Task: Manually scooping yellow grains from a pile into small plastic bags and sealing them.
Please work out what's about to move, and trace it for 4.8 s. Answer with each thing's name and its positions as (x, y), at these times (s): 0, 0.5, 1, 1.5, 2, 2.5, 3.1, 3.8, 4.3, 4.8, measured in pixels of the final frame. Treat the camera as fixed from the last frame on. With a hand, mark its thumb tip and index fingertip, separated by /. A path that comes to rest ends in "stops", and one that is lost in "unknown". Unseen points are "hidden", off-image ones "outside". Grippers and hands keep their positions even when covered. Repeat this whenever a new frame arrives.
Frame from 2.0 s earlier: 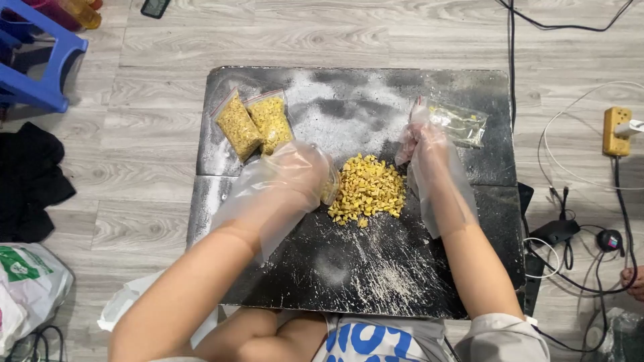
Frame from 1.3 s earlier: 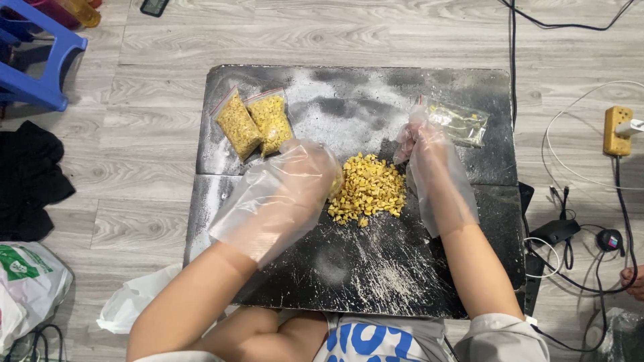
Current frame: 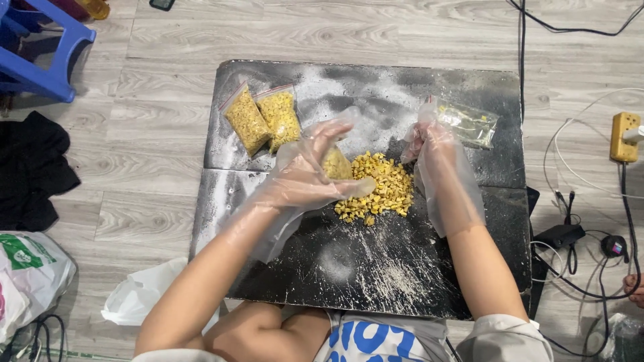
clear zip bag of yellow grains: (337, 167) (334, 167) (332, 167) (344, 175) (344, 166) (335, 153) (342, 157) (356, 151) (369, 149) (370, 161)
left hand: (372, 192)/(359, 122) (357, 152)/(338, 124) (349, 150)/(339, 139) (367, 164)/(356, 161) (376, 170)/(353, 136) (357, 160)/(347, 120) (366, 167)/(353, 131) (369, 150)/(361, 105) (378, 155)/(363, 110) (364, 153)/(378, 126)
right hand: (425, 130)/(410, 131) (421, 129)/(408, 140) (418, 126)/(407, 147) (423, 129)/(411, 147) (420, 130)/(413, 143) (414, 121)/(402, 133) (417, 128)/(413, 134) (349, 175)/(360, 163) (357, 162)/(370, 146) (393, 156)/(388, 160)

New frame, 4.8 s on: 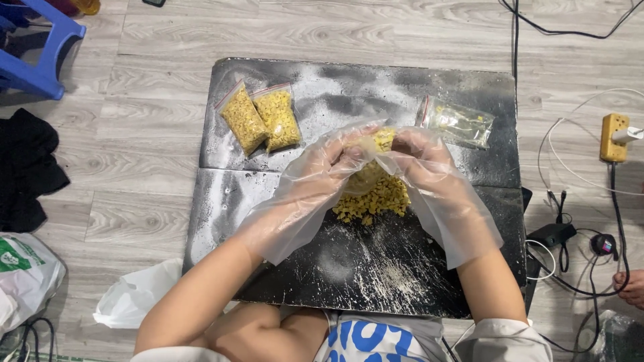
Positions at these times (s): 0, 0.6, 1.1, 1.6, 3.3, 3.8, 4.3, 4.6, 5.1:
clear zip bag of yellow grains: (370, 161) (371, 169) (373, 171) (376, 168) (375, 156) (380, 158) (385, 156) (377, 155) (393, 143)
left hand: (366, 153)/(378, 126) (367, 156)/(370, 136) (373, 163)/(384, 129) (353, 134)/(383, 114) (324, 130)/(344, 125) (365, 149)/(365, 140) (368, 148)/(370, 147) (359, 144)/(356, 128) (378, 119)/(377, 112)
right hand: (392, 156)/(388, 160) (394, 144)/(393, 156) (395, 155)/(396, 148) (401, 151)/(406, 145) (400, 141)/(409, 137) (409, 136)/(415, 133) (406, 139)/(412, 137) (410, 141)/(411, 141) (416, 126)/(421, 129)

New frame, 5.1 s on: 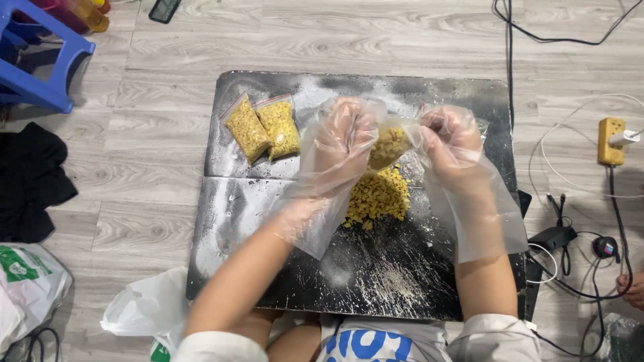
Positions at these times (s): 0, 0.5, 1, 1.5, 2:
clear zip bag of yellow grains: (388, 145) (374, 158) (364, 158) (366, 164) (367, 154)
left hand: (373, 122)/(373, 115) (368, 127)/(368, 121) (347, 146)/(348, 140) (358, 148)/(355, 132) (362, 151)/(351, 120)
right hand: (410, 128)/(415, 132) (388, 140)/(386, 148) (387, 137)/(389, 140) (371, 146)/(371, 160) (399, 134)/(397, 138)

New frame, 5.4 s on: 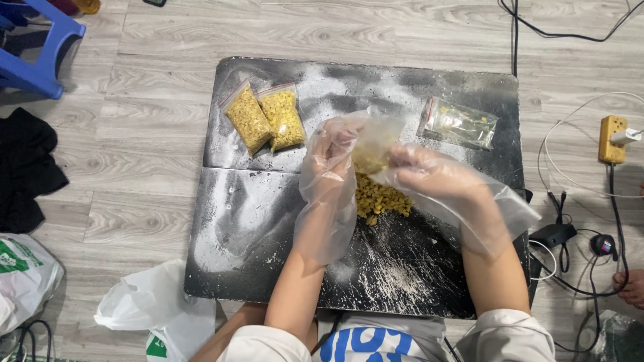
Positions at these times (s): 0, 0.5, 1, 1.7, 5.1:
clear zip bag of yellow grains: (373, 147) (369, 139) (365, 136) (363, 135) (351, 124)
left hand: (334, 141)/(332, 126) (346, 150)/(340, 134) (360, 143)/(343, 131) (342, 141)/(336, 119) (334, 132)/(328, 121)
right hand: (404, 150)/(412, 149) (412, 156)/(382, 146) (399, 166)/(371, 141) (396, 143)/(359, 112) (381, 186)/(371, 173)

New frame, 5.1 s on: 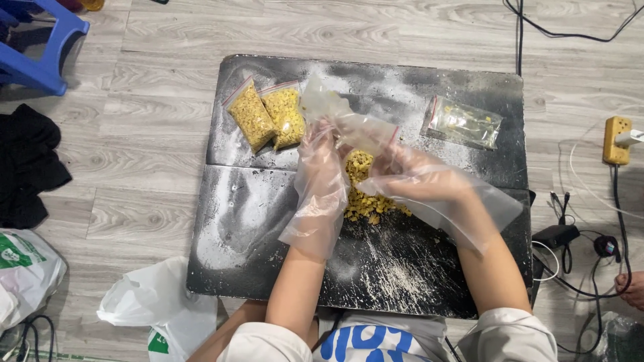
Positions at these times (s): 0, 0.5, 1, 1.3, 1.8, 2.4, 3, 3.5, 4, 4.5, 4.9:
clear zip bag of yellow grains: (354, 125) (348, 131) (342, 133) (341, 131) (345, 129) (363, 112) (338, 127) (358, 138) (395, 128) (377, 116) (402, 106)
left hand: (337, 132)/(331, 122) (340, 135)/(312, 120) (340, 140)/(313, 123) (323, 138)/(308, 120) (327, 137)/(319, 125) (337, 133)/(340, 122) (307, 122)/(314, 125) (337, 132)/(324, 124) (373, 131)/(369, 127) (358, 133)/(349, 129) (369, 136)/(365, 129)
right hand: (384, 186)/(374, 174) (410, 169)/(368, 150) (399, 166)/(370, 153) (405, 171)/(374, 153) (367, 165)/(356, 161) (391, 137)/(403, 137) (434, 149)/(434, 144) (395, 157)/(396, 149) (439, 132)/(437, 127) (440, 120)/(429, 120) (439, 109)/(441, 107)

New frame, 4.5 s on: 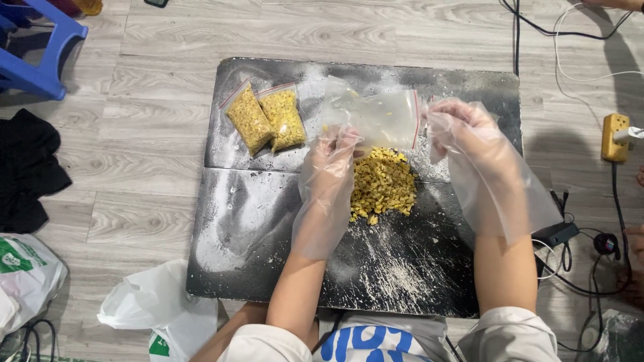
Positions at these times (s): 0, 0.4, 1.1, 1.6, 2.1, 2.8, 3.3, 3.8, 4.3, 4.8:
clear zip bag of yellow grains: (374, 118) (400, 107) (467, 101) (457, 95) (455, 92) (466, 94) stops
clear zip bag of yellow grains: (248, 119) (248, 119) (248, 119) (248, 119) (248, 119) (246, 118) (218, 132) (384, 200) (383, 182) (394, 183)
left hand: (356, 135)/(346, 130) (367, 137)/(363, 130) (317, 126)/(308, 113) (327, 136)/(301, 120) (262, 118)/(259, 115) (273, 125)/(236, 116) (215, 143)/(199, 121) (371, 218)/(381, 170) (372, 173)/(352, 148) (376, 192)/(376, 168)
right hand: (438, 121)/(427, 121) (437, 110)/(440, 109) (491, 112)/(525, 108) (440, 124)/(447, 95) (448, 120)/(454, 98) (444, 159)/(425, 154) (428, 174)/(416, 171) (430, 194)/(421, 178) (409, 185)/(419, 199) (410, 170)/(399, 166)

